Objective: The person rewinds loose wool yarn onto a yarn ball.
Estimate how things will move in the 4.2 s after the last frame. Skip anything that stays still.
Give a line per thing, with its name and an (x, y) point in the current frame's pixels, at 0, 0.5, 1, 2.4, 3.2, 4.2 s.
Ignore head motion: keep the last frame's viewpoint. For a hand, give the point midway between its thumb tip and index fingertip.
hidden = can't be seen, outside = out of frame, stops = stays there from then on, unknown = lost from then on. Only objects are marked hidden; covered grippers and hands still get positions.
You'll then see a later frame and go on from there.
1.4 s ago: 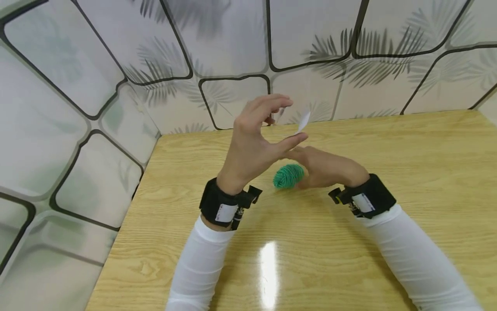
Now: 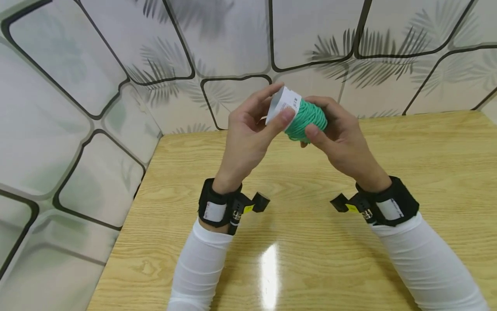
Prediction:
green yarn ball: (305, 120) (308, 119) (309, 119) (316, 118) stops
white paper yarn label sleeve: (283, 106) (298, 111) (297, 120) (295, 113) (302, 113) (311, 116)
left hand: (287, 99) (302, 107) (292, 107) (295, 105) (300, 107) (307, 110)
right hand: (302, 115) (312, 112) (311, 109) (303, 120) (315, 116) (321, 116)

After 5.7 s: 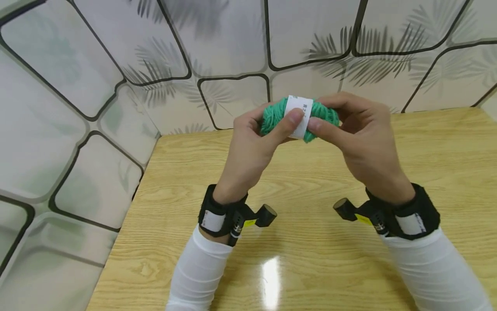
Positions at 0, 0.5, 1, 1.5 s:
green yarn ball: (301, 118) (295, 120) (292, 124) hidden
right hand: (310, 116) (308, 122) (294, 130) unknown

